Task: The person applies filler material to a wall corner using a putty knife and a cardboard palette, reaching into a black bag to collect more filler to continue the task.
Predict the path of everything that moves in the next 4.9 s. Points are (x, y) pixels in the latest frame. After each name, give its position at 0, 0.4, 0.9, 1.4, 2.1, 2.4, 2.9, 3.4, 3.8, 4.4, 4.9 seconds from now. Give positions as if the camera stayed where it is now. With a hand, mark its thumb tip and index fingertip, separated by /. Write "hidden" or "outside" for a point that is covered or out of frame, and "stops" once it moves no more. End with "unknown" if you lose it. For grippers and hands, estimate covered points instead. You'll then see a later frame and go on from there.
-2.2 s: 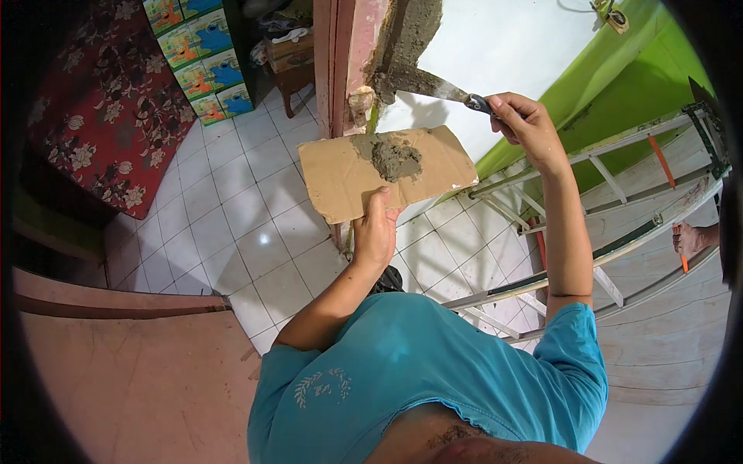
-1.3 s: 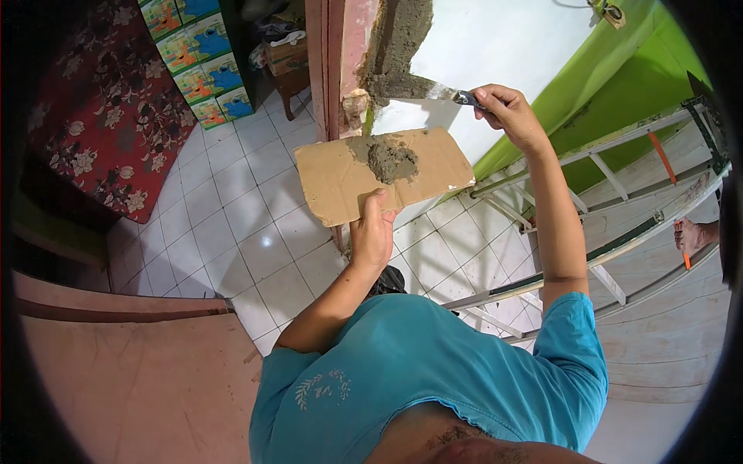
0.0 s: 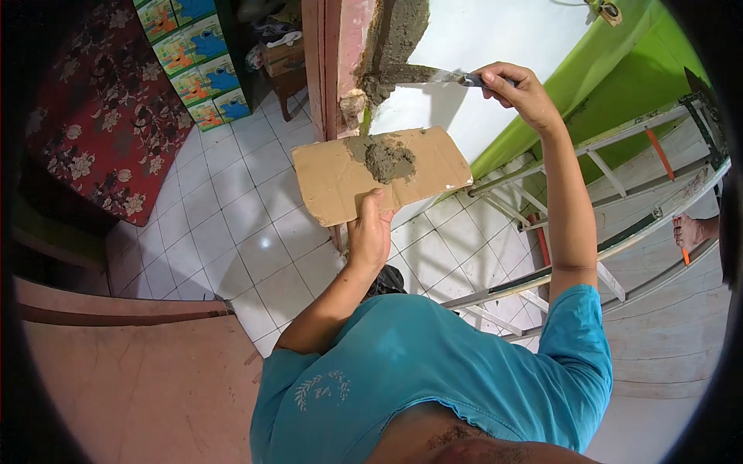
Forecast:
putty knife with black handle: (446, 77) (466, 98) (448, 123) (446, 138) (446, 122) (434, 107) (428, 110) (425, 109) (430, 103) (426, 108) (465, 96)
right hand: (485, 74)/(475, 79) (498, 109)/(492, 101) (480, 144)/(482, 130) (479, 152)/(480, 140) (479, 148)/(484, 132) (470, 136)/(471, 116) (458, 141)/(457, 123) (459, 141)/(455, 123) (462, 141)/(455, 120) (462, 143)/(455, 122) (490, 132)/(496, 114)

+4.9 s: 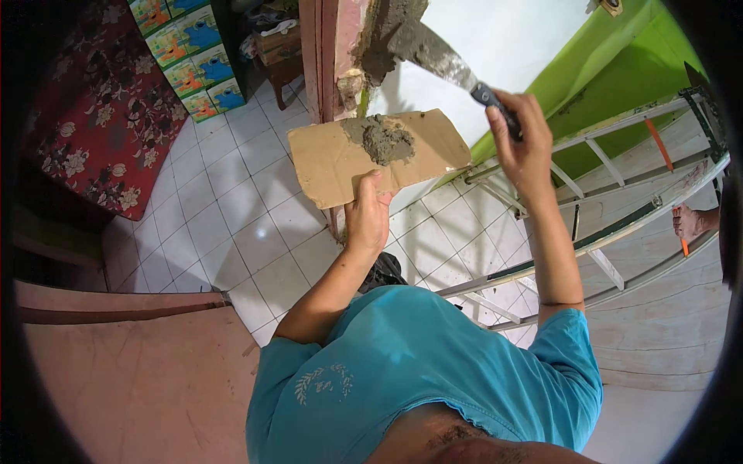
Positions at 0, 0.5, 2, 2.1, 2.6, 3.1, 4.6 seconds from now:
putty knife with black handle: (464, 77) (446, 84) (452, 53) (456, 42) (450, 120) (414, 129) (446, 186)
right hand: (490, 113)/(496, 95) (482, 102)/(482, 85) (495, 58)/(485, 40) (497, 56)/(489, 36) (471, 165)/(479, 134) (435, 173)/(437, 144) (481, 209)/(480, 191)

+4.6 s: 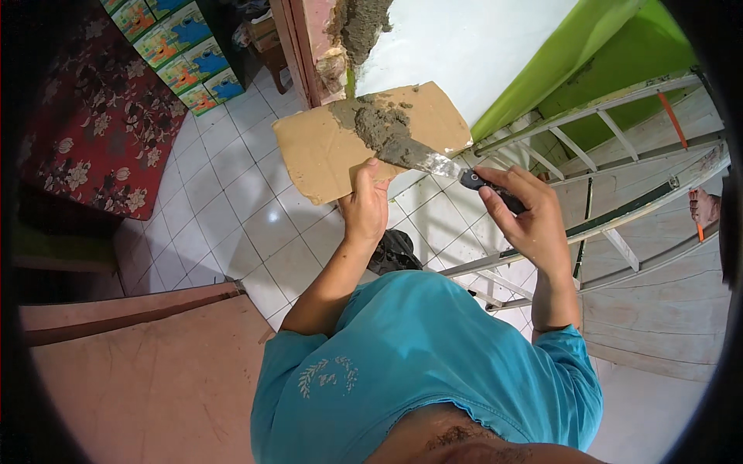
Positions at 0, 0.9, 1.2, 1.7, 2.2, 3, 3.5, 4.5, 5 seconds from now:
putty knife with black handle: (447, 168) (454, 152) (445, 162) (446, 166) (443, 93) (434, 49) (438, 34) (441, 27) (444, 28)
left hand: (373, 163)/(355, 139) (374, 162)/(372, 150) (376, 164)/(375, 154) (374, 165)/(378, 157) (373, 162)/(371, 146) (372, 162)/(374, 150) stops
right hand: (487, 192)/(485, 172) (489, 183)/(488, 162) (486, 189)/(485, 168) (474, 195)/(475, 174) (480, 117)/(473, 103) (476, 46)/(467, 55) (480, 34)/(470, 42) (484, 24)/(472, 30) (485, 19)/(482, 26)

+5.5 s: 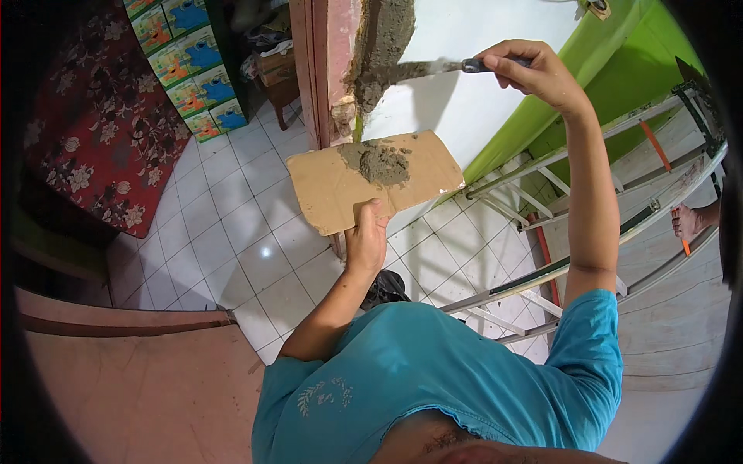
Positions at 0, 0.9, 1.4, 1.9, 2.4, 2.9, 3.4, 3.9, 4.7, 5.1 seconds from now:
putty knife with black handle: (450, 66) (419, 120) (417, 112) (423, 93) (415, 115) (426, 101) (417, 125) (406, 149) (401, 163) (415, 143)
left hand: (373, 199)/(376, 191) (373, 200)/(379, 193) (375, 199)/(380, 189) (371, 200)/(379, 193) (373, 199)/(381, 192) (371, 201)/(372, 185) (370, 200)/(365, 179) (371, 200)/(365, 180) (372, 201)/(368, 184) (372, 201)/(378, 192)
right hand: (485, 62)/(482, 70) (454, 143)/(442, 133) (451, 144)/(441, 131) (456, 131)/(446, 115) (449, 149)/(442, 134) (457, 145)/(450, 125) (422, 192)/(432, 145) (413, 216)/(423, 171) (417, 223)/(421, 183) (453, 185)/(439, 160)

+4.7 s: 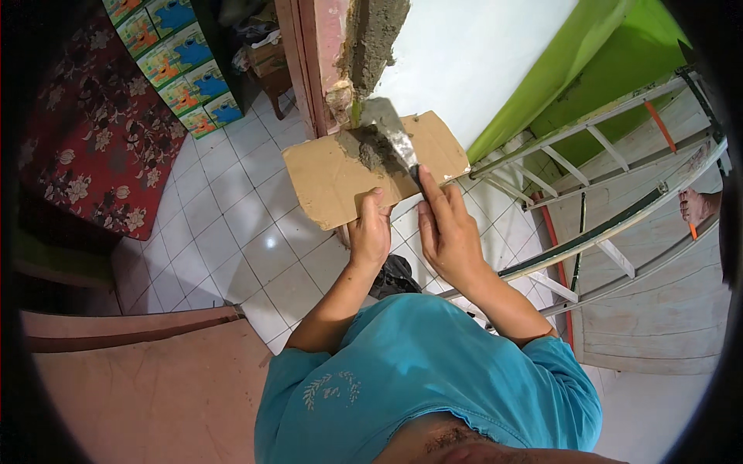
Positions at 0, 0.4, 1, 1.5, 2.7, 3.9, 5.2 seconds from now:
putty knife with black handle: (402, 148) (416, 128) (406, 115) (408, 111) (424, 78) (431, 45) (428, 70)
left hand: (374, 189)/(369, 171) (373, 189)/(380, 179) (377, 189)/(382, 180) (375, 190)/(376, 176) (374, 192)/(363, 173) (373, 191)/(358, 169) (374, 189)/(373, 175)
right hand: (422, 211)/(425, 169) (459, 170)/(442, 145) (452, 147)/(437, 127) (456, 141)/(439, 122) (464, 70)/(450, 70) (472, 44)/(456, 42) (464, 104)/(462, 83)

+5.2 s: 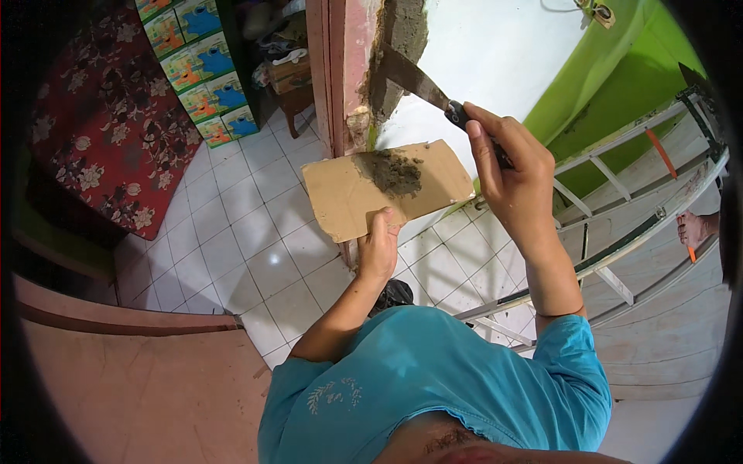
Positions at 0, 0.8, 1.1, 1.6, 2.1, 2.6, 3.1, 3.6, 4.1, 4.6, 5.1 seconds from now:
putty knife with black handle: (441, 101) (434, 123) (446, 124) (437, 90) (435, 96) (441, 108) (432, 122) (447, 100) (467, 75) (433, 126) (459, 66)
left hand: (385, 209)/(384, 196) (386, 209)/(388, 195) (386, 208)/(386, 194) (380, 209)/(371, 184) (380, 209)/(366, 184) (382, 211)/(370, 187) (376, 209)/(381, 204) (378, 211)/(378, 195) (381, 212)/(377, 193) (376, 208)/(382, 197) (379, 210)/(373, 188)
right hand: (471, 133)/(470, 114) (473, 147)/(467, 132) (483, 133)/(472, 121) (475, 96)/(461, 87) (468, 99)/(456, 91) (478, 124)/(472, 109) (462, 149)/(461, 133) (480, 130)/(480, 112) (508, 107)/(508, 92) (469, 139)/(467, 124) (501, 87)/(492, 76)

